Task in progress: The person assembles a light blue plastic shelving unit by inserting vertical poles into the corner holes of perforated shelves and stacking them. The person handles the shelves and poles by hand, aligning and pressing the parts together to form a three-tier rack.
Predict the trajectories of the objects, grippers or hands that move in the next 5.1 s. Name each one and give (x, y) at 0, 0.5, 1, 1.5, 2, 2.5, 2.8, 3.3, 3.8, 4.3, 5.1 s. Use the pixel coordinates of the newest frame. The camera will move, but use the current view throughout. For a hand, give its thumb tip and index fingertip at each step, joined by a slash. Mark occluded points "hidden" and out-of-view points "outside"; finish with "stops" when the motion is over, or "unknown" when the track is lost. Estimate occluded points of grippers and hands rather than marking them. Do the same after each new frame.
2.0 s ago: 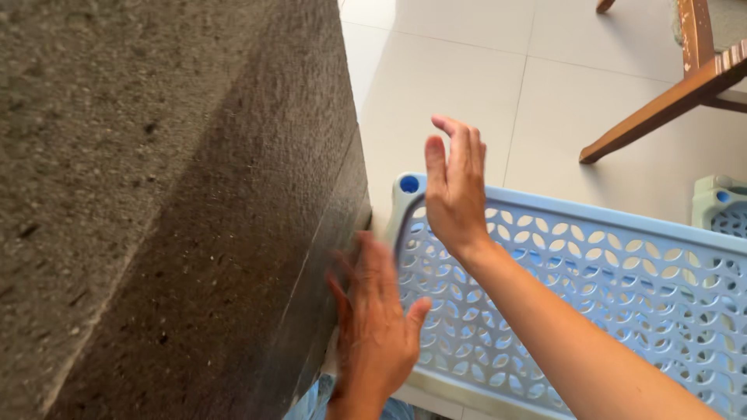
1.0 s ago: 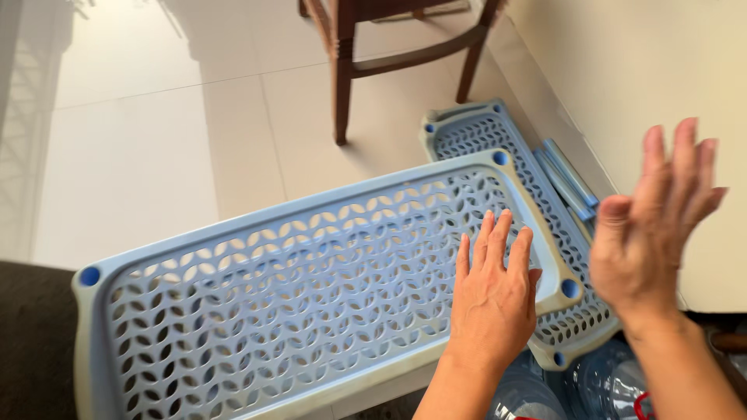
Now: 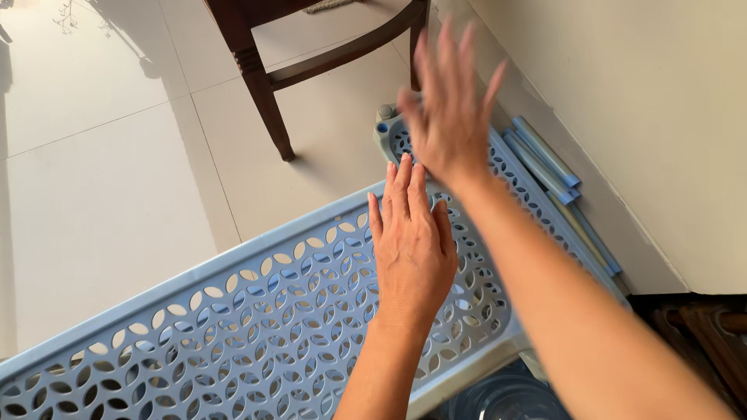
light blue plastic pole: (546, 150) (546, 150) (546, 150) (546, 154) (552, 119) (247, 175) outside outside outside outside outside
left hand: (437, 206)/(415, 168) (498, 203)/(476, 166) (571, 219)/(562, 214) (558, 215)/(557, 207) (560, 186)/(538, 158) (328, 242)/(298, 219) (92, 315)/(67, 299) outside outside outside (79, 334)/(15, 329)
right hand: (395, 108)/(423, 46) (428, 142)/(434, 127) (556, 199)/(560, 196) (561, 196)/(565, 190) (546, 195)/(536, 181) (342, 261)/(322, 231) (126, 332)/(105, 310) outside outside outside (115, 301)/(105, 268)

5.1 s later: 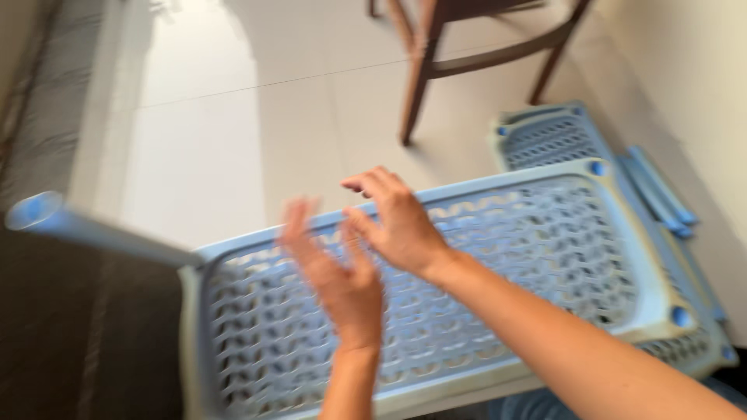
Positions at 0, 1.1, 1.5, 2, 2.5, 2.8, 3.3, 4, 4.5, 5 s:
light blue plastic pole: hidden (652, 174) (661, 182) (695, 122) (454, 143) (267, 258) (101, 370) outside outside outside
left hand: (345, 223)/(311, 208) (699, 220)/(686, 207) (684, 204)/(666, 194) (719, 161)/(682, 159) (531, 197)/(513, 181) (335, 294)/(324, 276) (169, 394)/(163, 370) outside outside/(182, 415) outside/(159, 416)
right hand: (350, 211)/(347, 185) (656, 230)/(650, 227) (674, 214)/(665, 213) (738, 211)/(720, 203) (531, 226)/(547, 218) (338, 311)/(336, 285) (183, 402)/(181, 384) outside/(180, 416) outside/(190, 416) outside/(191, 405)

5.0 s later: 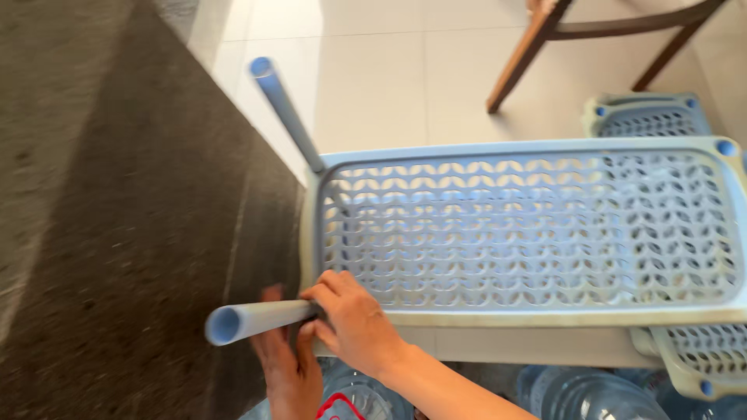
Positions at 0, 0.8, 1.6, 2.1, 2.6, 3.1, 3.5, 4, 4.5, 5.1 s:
left hand: (307, 323)/(277, 298) outside outside outside outside outside (723, 152)/outside outside outside outside
right hand: (310, 327)/(310, 293) outside (720, 234)/outside outside (724, 163)/(736, 148) (712, 158)/(732, 143) (719, 157)/(737, 142) outside outside outside

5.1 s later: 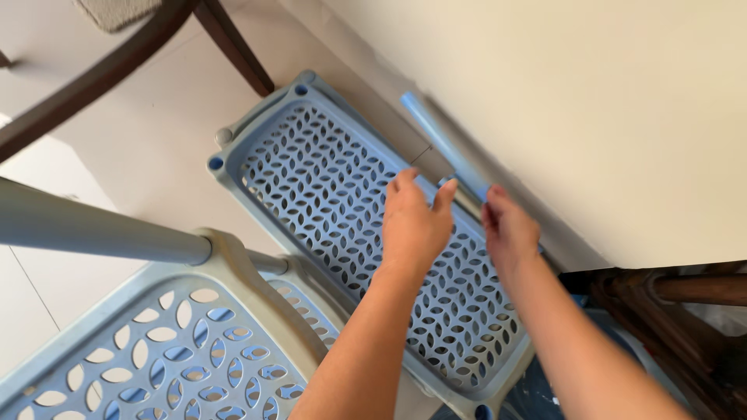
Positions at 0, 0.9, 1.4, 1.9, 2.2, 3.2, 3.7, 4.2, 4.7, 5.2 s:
light blue plastic pole: (449, 147) (386, 406) outside outside outside outside stops
light blue perforated shelf: (368, 239) (368, 239) (368, 239) (368, 239) (368, 239) (368, 239) (368, 239) (401, 258) (473, 241) hidden
left hand: (451, 184)/(413, 170) outside/(416, 411) outside outside outside (431, 228)/(415, 219) (422, 226)/(404, 220) (405, 219)/(392, 215) (384, 220)/(350, 224) (297, 175)/(340, 181)
right hand: (492, 192)/(494, 186) outside outside outside outside (482, 253)/(488, 238) (460, 240)/(476, 225) (465, 220)/(480, 212) (513, 194)/(511, 190) outside

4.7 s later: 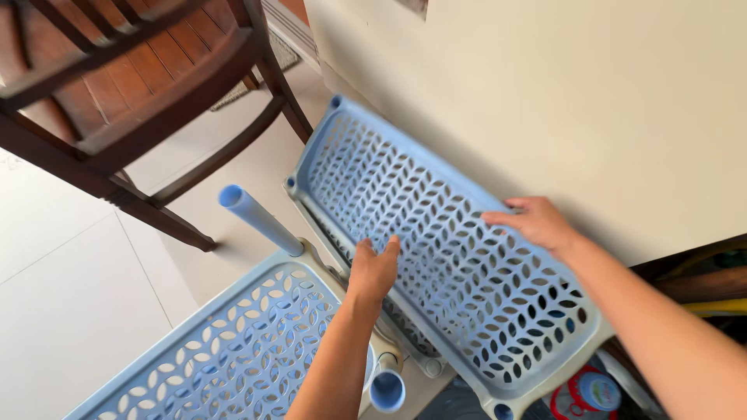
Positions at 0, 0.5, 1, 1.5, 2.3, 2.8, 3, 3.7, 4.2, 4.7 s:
light blue perforated shelf: (441, 247) (565, 233) outside outside outside outside outside outside outside outside
left hand: (395, 238)/(371, 242) (345, 213)/(365, 214) outside outside outside outside outside outside outside outside
right hand: (487, 220)/(489, 217) (658, 166)/(627, 174) (433, 155)/(442, 143) (87, 174)/(53, 50) outside outside outside outside outside outside

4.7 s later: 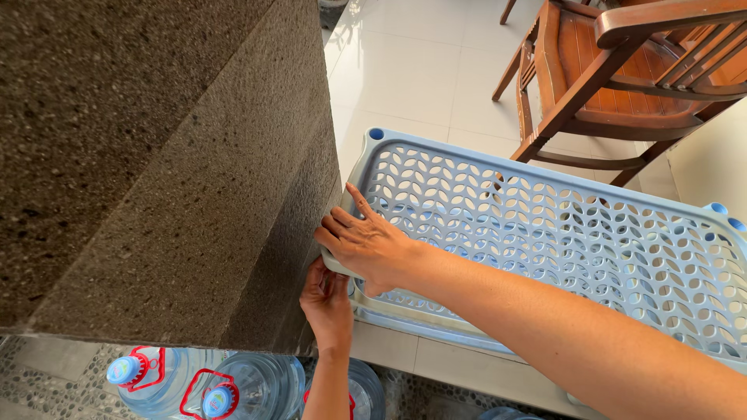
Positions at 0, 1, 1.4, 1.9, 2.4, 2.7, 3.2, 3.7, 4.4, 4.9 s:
light blue perforated shelf: (549, 243) (560, 253) (558, 250) (563, 248) (500, 259) (500, 245) (503, 244) (491, 244) stops
left hand: (346, 268)/(338, 254) (350, 271)/(345, 253) (349, 275)/(341, 255) (505, 221)/(499, 198) (696, 212)/(693, 197) (719, 191)/(685, 197) (728, 197)/(683, 208) (724, 199)/(692, 208) (728, 198)/(685, 210) (730, 196)/(683, 211)
right hand: (377, 282)/(329, 240) (377, 286)/(332, 238) (372, 277)/(332, 239) (553, 202)/(564, 173) (730, 238)/(699, 256) (740, 221)/(709, 236) (738, 215)/(704, 229) (732, 228)/(694, 229) (697, 229)/(685, 218) (694, 230)/(683, 218)

